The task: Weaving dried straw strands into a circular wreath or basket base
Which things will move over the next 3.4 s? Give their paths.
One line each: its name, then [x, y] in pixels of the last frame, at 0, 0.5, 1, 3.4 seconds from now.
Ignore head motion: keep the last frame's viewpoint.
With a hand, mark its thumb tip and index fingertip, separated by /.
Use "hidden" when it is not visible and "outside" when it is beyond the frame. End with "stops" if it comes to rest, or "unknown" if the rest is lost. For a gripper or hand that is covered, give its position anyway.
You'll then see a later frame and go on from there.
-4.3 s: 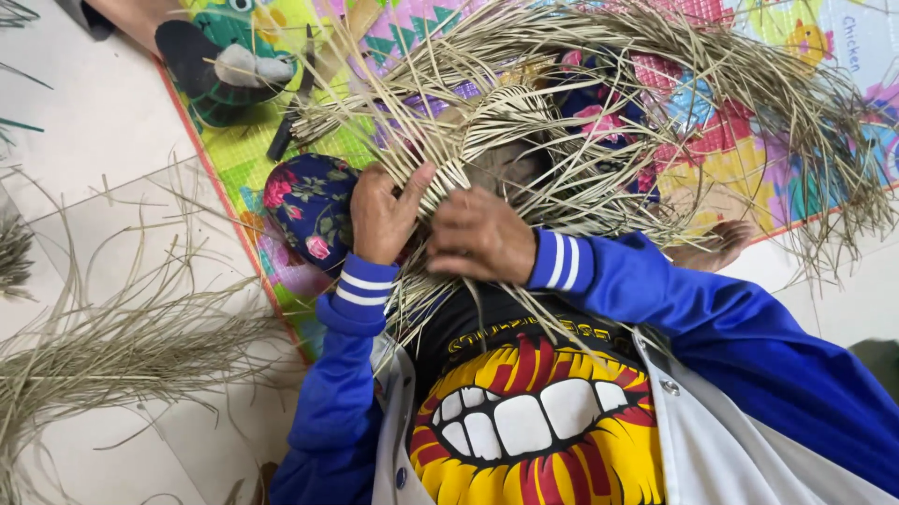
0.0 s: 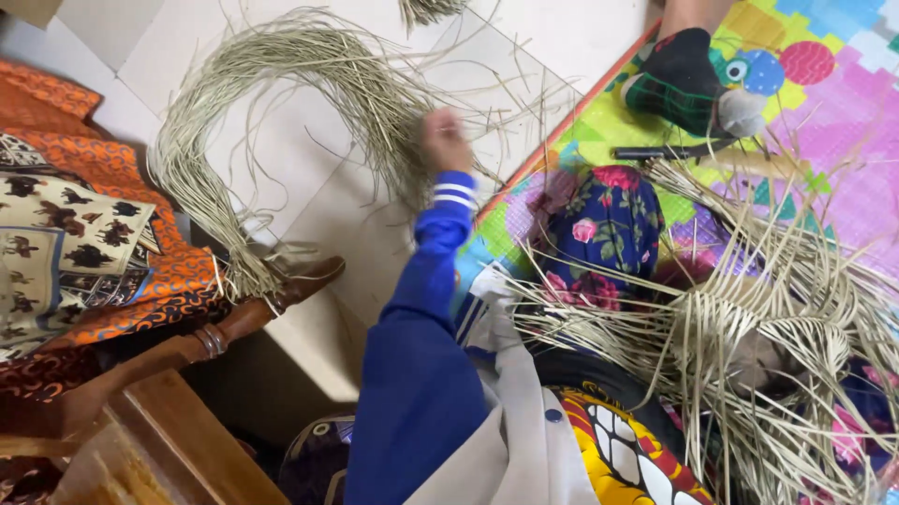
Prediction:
left hand: [456, 120]/[454, 116] [387, 144]/[379, 143] [393, 141]/[389, 137] [444, 63]/[443, 75]

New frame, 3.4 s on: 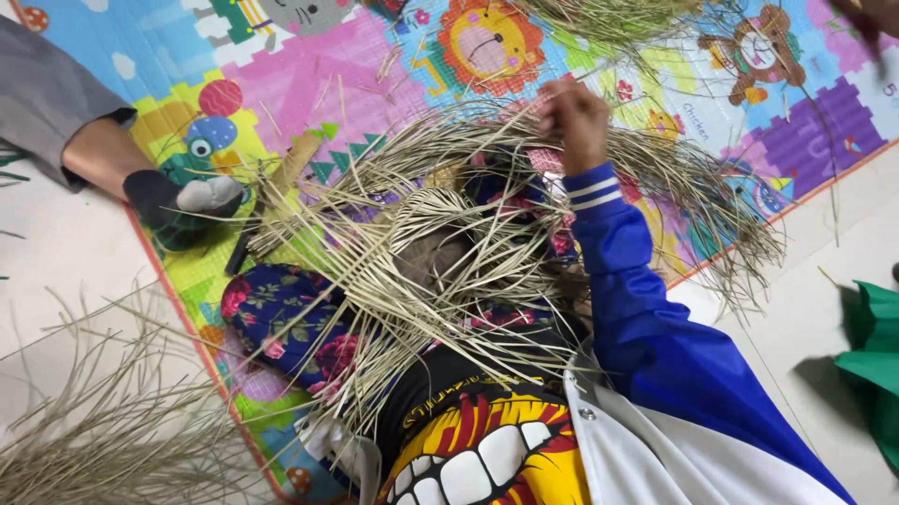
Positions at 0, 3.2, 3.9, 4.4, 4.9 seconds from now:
partly woven straw basket: [433, 260] [433, 260] [433, 260] [433, 260] [393, 266]
few long straw strands: [414, 217] [377, 208] [346, 274] [327, 286] [323, 300]
left hand: [25, 461]/[44, 459] [124, 349]/[121, 333] [297, 319]/[305, 314] [323, 310]/[321, 302] [313, 320]/[310, 308]

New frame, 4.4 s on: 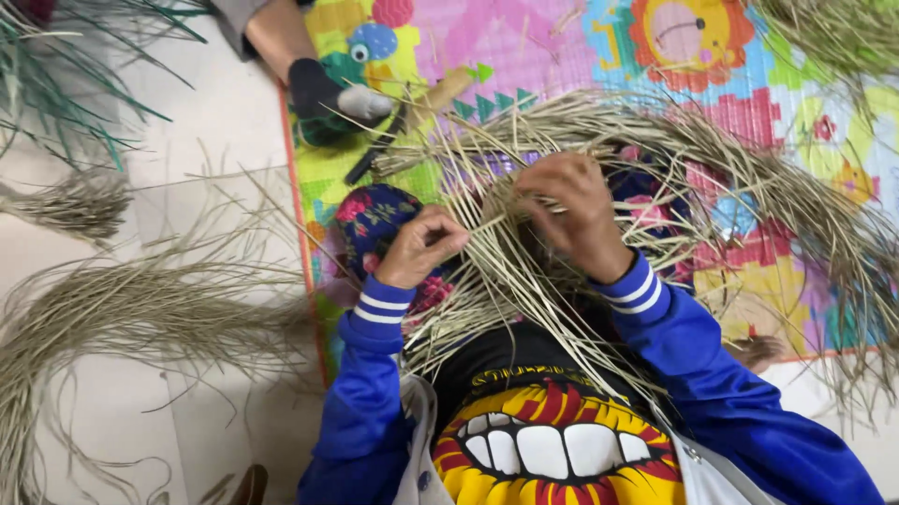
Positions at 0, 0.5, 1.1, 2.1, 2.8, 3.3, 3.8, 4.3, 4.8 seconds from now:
partly woven straw basket: [534, 224] [531, 225] [517, 231] [521, 234] [520, 231] [518, 227] [511, 231] stops
few long straw strands: [489, 220] [478, 232] [439, 249] [424, 258] [450, 241] [461, 231] [457, 240] [423, 262] [413, 263]
left hand: [467, 243]/[465, 235] [459, 248]/[457, 236] [384, 281]/[385, 276] [344, 290]/[356, 293] [424, 243]/[421, 235] [450, 235]/[450, 229] [444, 251]/[447, 244] [349, 305]/[358, 309] [321, 325]/[331, 317]
right hand: [521, 200]/[520, 185] [492, 226]/[500, 221] [481, 228]/[484, 225] [495, 224]/[496, 218] [475, 231]/[479, 226] stops

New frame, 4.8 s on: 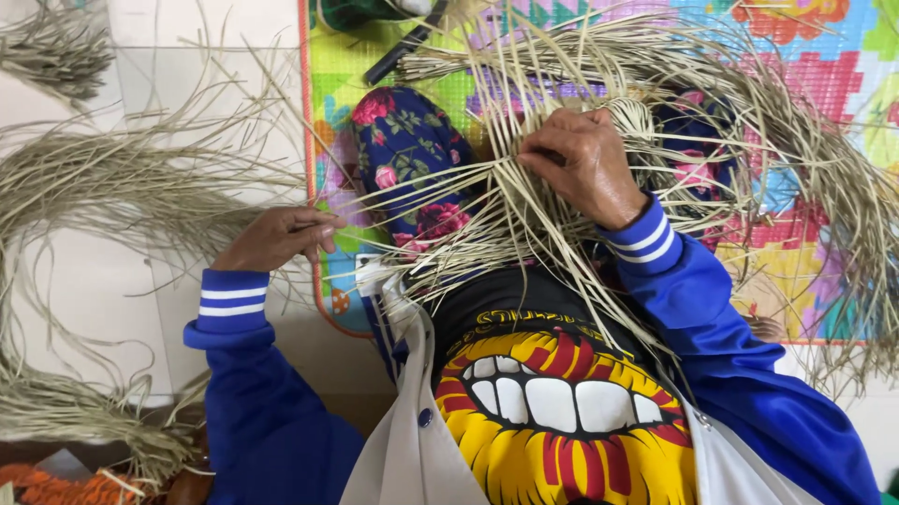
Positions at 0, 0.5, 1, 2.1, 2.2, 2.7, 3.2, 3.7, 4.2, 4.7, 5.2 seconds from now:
partly woven straw basket: [569, 171] [573, 174] [577, 170] [587, 168] [589, 167] [587, 172] [593, 166] stops
few long straw strands: [442, 182] [438, 184] [439, 181] [513, 154] [516, 153] [565, 151] [541, 153] hidden hidden hidden hidden
left hand: [327, 233]/[337, 226] [322, 219]/[330, 208] [329, 204]/[334, 193] [503, 162]/[510, 154] [499, 161]/[504, 148] [499, 159]/[493, 128] [504, 159]/[498, 132] [512, 156]/[506, 132] [520, 156]/[516, 154] [529, 158]/[525, 152] [528, 160]/[529, 150]
right hand: [520, 159]/[524, 152] [513, 163]/[517, 155] [521, 159]/[527, 152] [525, 160]/[533, 151] [542, 151]/[549, 144] [614, 142]/[624, 145] [572, 185]/[561, 187] [563, 163]/[562, 154] [543, 179]/[538, 153] [542, 177]/[529, 145] [548, 180]/[544, 143]

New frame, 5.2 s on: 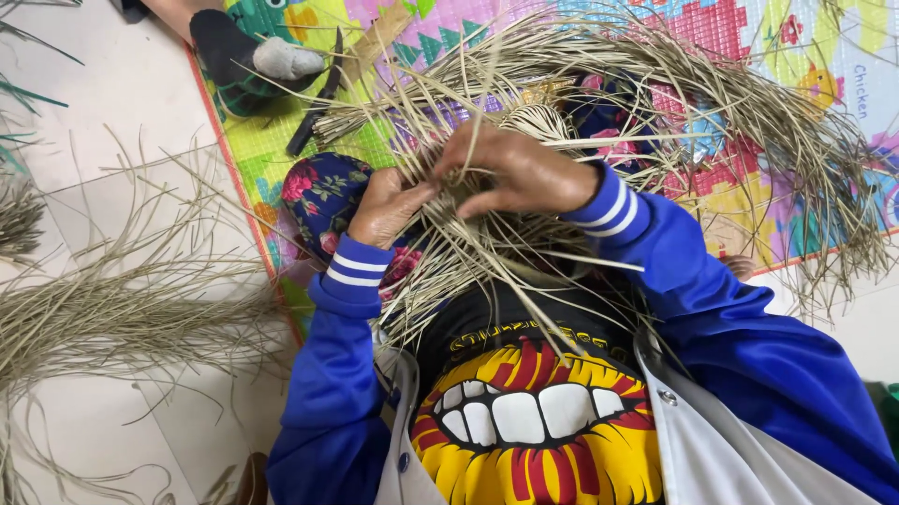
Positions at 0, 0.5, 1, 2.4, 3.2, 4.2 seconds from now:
partly woven straw basket: [506, 171] [509, 171] [511, 169] [512, 171] [508, 173] [521, 188]
left hand: [445, 184]/[445, 174] [442, 183]/[436, 188] [439, 182]/[441, 185] [443, 176]/[425, 201] [459, 166]/[430, 192] [436, 182]/[419, 187]
right hand: [455, 202]/[440, 171] [439, 180]/[450, 162] [462, 194]/[456, 192] [453, 166]/[450, 162] [455, 224]/[452, 171] [700, 181]/[705, 173]

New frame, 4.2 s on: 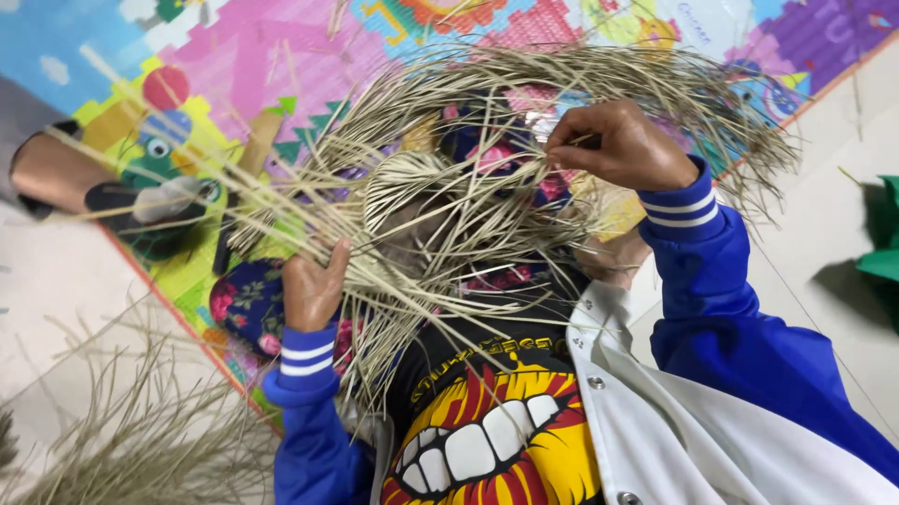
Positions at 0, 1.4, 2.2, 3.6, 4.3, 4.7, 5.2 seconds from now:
partly woven straw basket: [410, 227] [401, 224] [387, 228] [396, 217] [394, 216] [399, 214] [393, 219]
left hand: [343, 249]/[334, 258] [335, 254]/[332, 248] [327, 263]/[324, 251] [335, 265]/[326, 255] [335, 264]/[320, 247] [335, 272]/[321, 251] [332, 263]/[330, 256]
right hand: [551, 162]/[552, 154] [416, 262]/[401, 243] [362, 265]/[348, 263] [330, 260]/[334, 255] [340, 272]/[336, 264] [332, 270]/[327, 259] [332, 278]/[338, 265]

